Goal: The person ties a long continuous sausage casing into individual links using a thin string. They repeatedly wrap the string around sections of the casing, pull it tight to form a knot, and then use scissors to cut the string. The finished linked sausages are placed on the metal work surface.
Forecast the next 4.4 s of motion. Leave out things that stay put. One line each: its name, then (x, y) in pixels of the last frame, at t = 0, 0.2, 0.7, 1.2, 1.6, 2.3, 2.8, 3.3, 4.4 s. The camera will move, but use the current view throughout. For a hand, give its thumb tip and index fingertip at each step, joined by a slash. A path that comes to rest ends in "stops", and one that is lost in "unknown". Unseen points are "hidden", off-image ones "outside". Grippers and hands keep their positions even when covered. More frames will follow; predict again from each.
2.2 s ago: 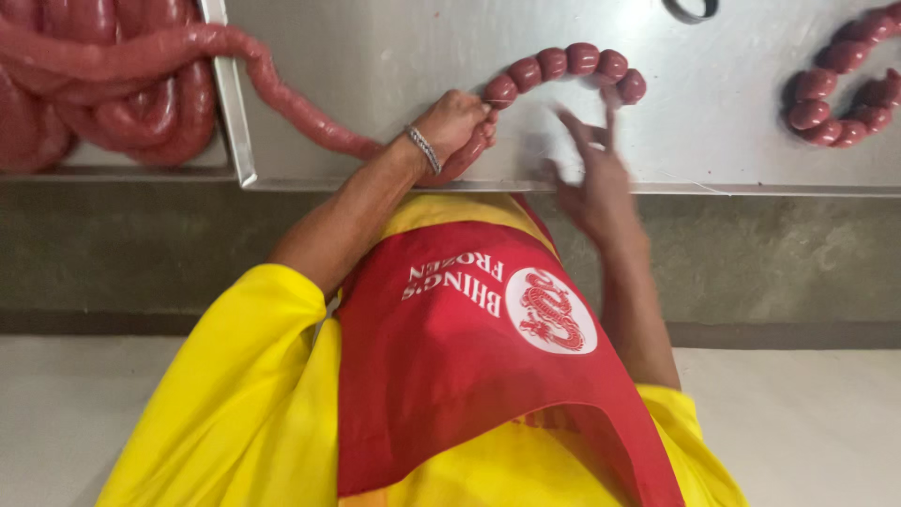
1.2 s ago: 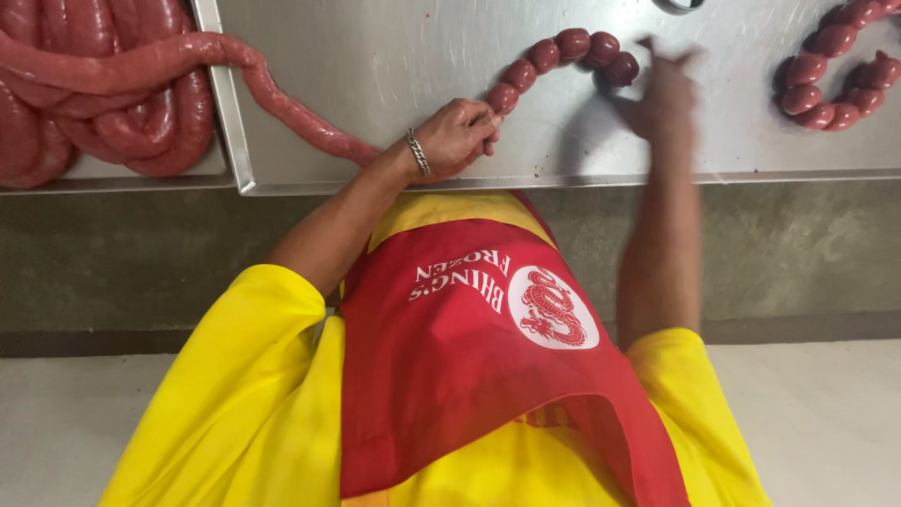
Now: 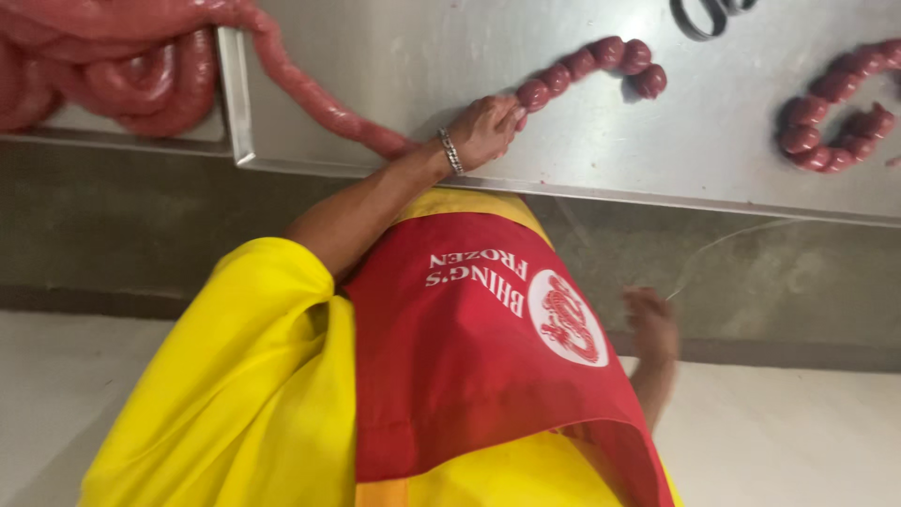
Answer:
long red sausage casing: (303, 90) (314, 85) (314, 100) (311, 90) (289, 97) (334, 55) (342, 58) (361, 41) (365, 60)
chain of tied sausage links: (594, 58) (604, 57) (598, 55) (623, 61) (613, 53) (647, 50) (637, 44) (649, 54) (606, 39)
thin white string: (683, 275) (820, 219) (784, 254) (747, 293) (608, 320) (673, 285) (734, 253) (644, 287) (655, 201)
left hand: (525, 104)/(518, 125) (531, 121)/(524, 141) (536, 89)/(535, 130) (542, 112)/(539, 118) (539, 90)/(525, 110) (532, 94)/(531, 108) (530, 89)/(517, 117) (527, 60)/(535, 101) (520, 91)/(509, 110)
right hand: (623, 288)/(622, 299) (771, 205)/(756, 202) (570, 173)/(553, 110) (650, 296)/(645, 294) (627, 321)/(620, 328) (538, 117)/(524, 57) (764, 312)/(756, 304) (656, 300)/(651, 304) (549, 172)/(543, 113)

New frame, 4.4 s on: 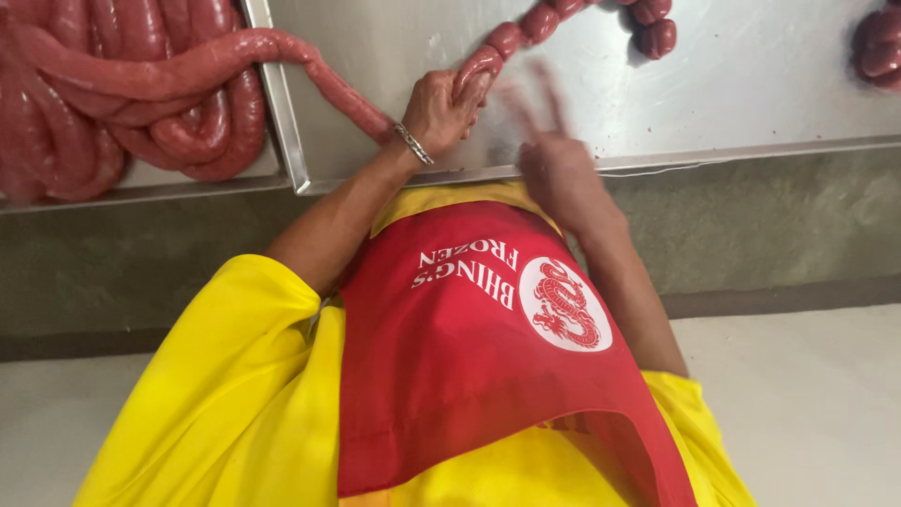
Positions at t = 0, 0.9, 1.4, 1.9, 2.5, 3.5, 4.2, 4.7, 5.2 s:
long red sausage casing: (324, 77) (317, 65) (321, 50) (321, 51) (334, 54) (314, 55) (319, 70) (283, 102) (287, 104)
chain of tied sausage links: (570, 6) outside outside outside outside outside outside outside outside
thin white string: (648, 172) (664, 241) (788, 150) (557, 193) hidden (668, 225) (698, 186) (727, 149) (697, 205)
left hand: (487, 78)/(482, 100) (447, 70)/(465, 82) (461, 76)/(457, 91) (461, 80)/(464, 107) (451, 113)/(440, 67) (431, 64)/(438, 82) (446, 110)/(423, 102) (452, 70)/(467, 86) (452, 86)/(458, 108)
right hand: (531, 158)/(513, 98) (700, 241)/(686, 240) (450, 151)/(439, 103) (638, 259)/(633, 248) (723, 139)/(740, 111) (644, 266)/(639, 265) (646, 45)/(686, 4) (470, 124)/(432, 73) (656, 226)/(639, 225)

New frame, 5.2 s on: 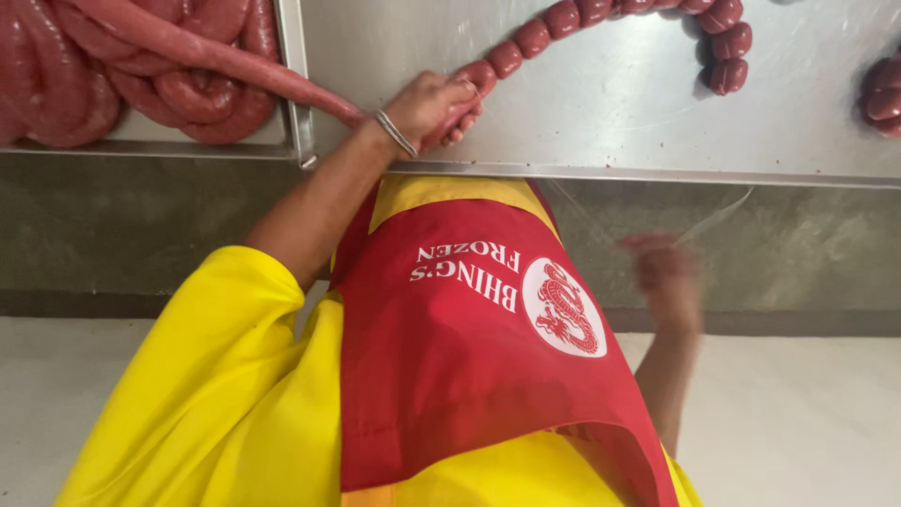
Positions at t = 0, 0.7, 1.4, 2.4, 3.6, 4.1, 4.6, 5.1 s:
long red sausage casing: (298, 87) (304, 82) (305, 78) (314, 82) (295, 85) (298, 75) (298, 85) (263, 84)
chain of tied sausage links: (598, 8) outside (604, 1) (593, 5) (589, 22) (589, 12) (589, 6) (565, 5)
thin white string: (697, 228) (735, 222) (780, 215) (744, 145) (684, 243) (658, 177) (594, 203) (668, 283)
left hand: (472, 87)/(476, 109) (459, 106)/(448, 116) (455, 78)/(451, 111) (443, 82)/(446, 104) (424, 73)/(421, 98) (443, 100)/(433, 111) (449, 56)/(453, 77) (411, 45)/(423, 68)
right hand: (655, 245)/(639, 242) (724, 126)/(748, 90) (868, 244)/(850, 215) (622, 32)/outside (733, 235)/(719, 233) (476, 136)/(468, 59) (626, 224)/(614, 200) (669, 295)/(661, 289)

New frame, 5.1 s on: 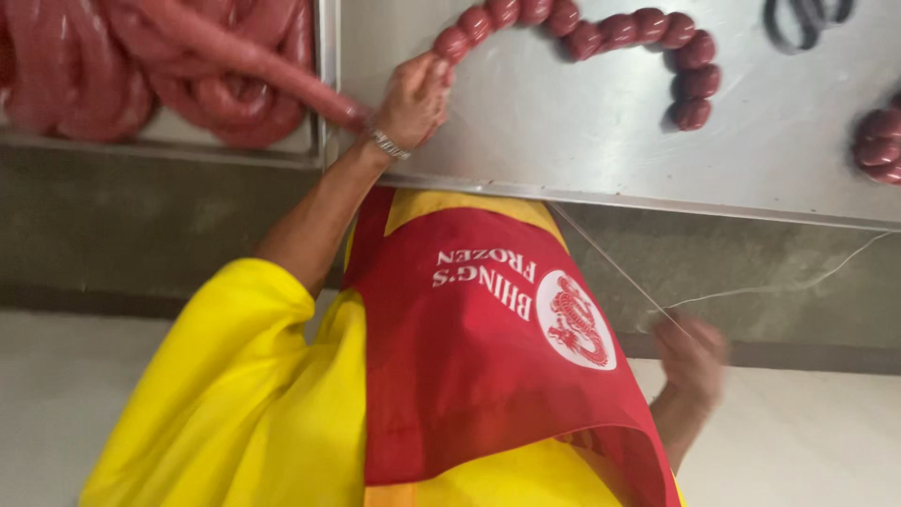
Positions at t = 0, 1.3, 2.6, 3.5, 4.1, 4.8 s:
long red sausage casing: (293, 79) (276, 51) (308, 42) (392, 51) (422, 47) (343, 59)
chain of tied sausage links: (583, 39) (568, 24) (603, 9) (712, 113) (843, 110) (843, 110)
thin white string: (662, 310) (474, 125) hidden (486, 145) (522, 160) (547, 173)
black-handled scissors: (805, 17) (693, 163) outside outside stops
left hand: (441, 58)/(449, 82) (419, 66)/(436, 71) (438, 95)/(443, 98) (469, 80)/(477, 94) (516, 120)/(523, 127) (472, 104)/(486, 109)
right hand: (662, 321)/(655, 315) (691, 185)/(653, 154) outside (761, 126)/(792, 87) (855, 154)/(884, 130) (879, 218)/(865, 224)

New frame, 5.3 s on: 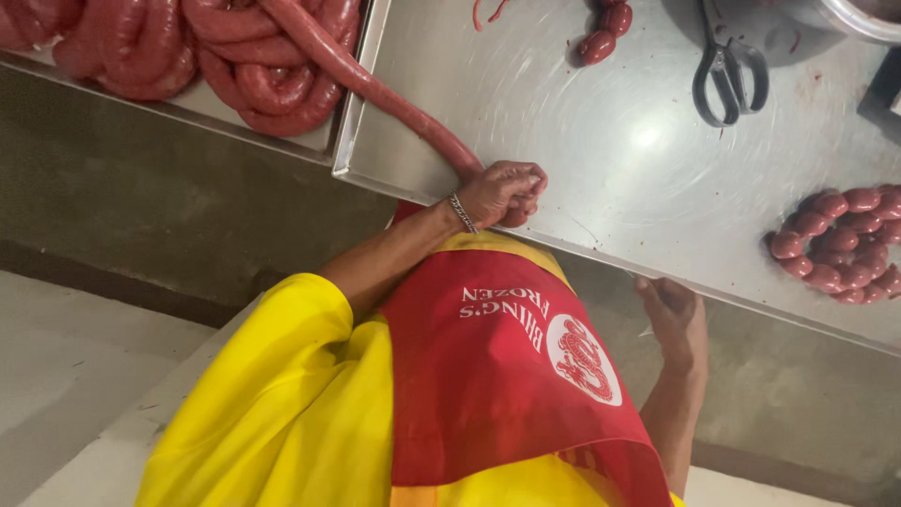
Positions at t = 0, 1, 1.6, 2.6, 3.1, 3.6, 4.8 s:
long red sausage casing: (401, 110) (389, 104) (387, 111) (385, 111) (388, 113) (463, 163) (433, 152)
thin white string: (591, 242) (579, 228) (563, 186) (598, 235) hidden hidden (729, 239)
left hand: (541, 179)/(540, 191) (533, 178)/(535, 189) (543, 195)/(551, 172) (537, 154)/(541, 168) (462, 183)/(465, 155) (405, 153)/(413, 129) (438, 192)/(429, 136)
right hand: (640, 278)/(643, 283) (613, 275)/(598, 267) (539, 209)/(541, 183) (675, 249)/(664, 266) (560, 230)/(611, 181) (559, 211)/(569, 206) (732, 245)/(773, 228)

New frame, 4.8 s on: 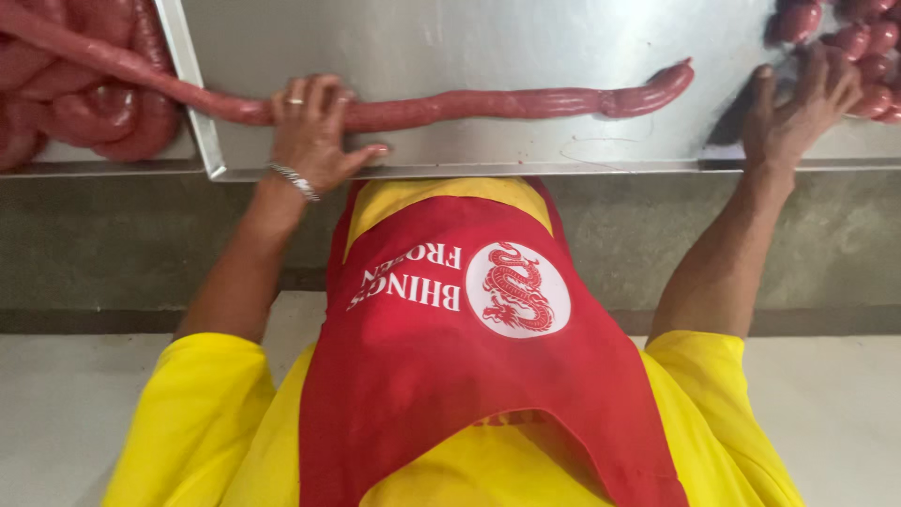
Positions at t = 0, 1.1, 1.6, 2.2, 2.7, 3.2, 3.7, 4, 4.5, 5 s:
long red sausage casing: (359, 117) (374, 125) (342, 131) (351, 128) (327, 123) (332, 124) (330, 129) (333, 128) (329, 138) (325, 135)
thin white string: (542, 141) (542, 141) (542, 141) (622, 66) (628, 44) (659, 77) stops
left hand: (382, 156)/(348, 101) (399, 140)/(383, 111) (444, 151)/(416, 137) (379, 146)/(351, 114) (441, 143)/(413, 115) (436, 128)/(419, 112) (438, 121)/(415, 104) (443, 120)/(417, 91) (454, 136)/(430, 98) (457, 132)/(435, 106)
right hand: (759, 84)/(811, 42) (468, 124)/(476, 111) (485, 133)/(510, 106) (618, 79)/(640, 84) (705, 52)/(719, 44) outside outside outside (629, 69)/(625, 72) (491, 99)/(488, 93)

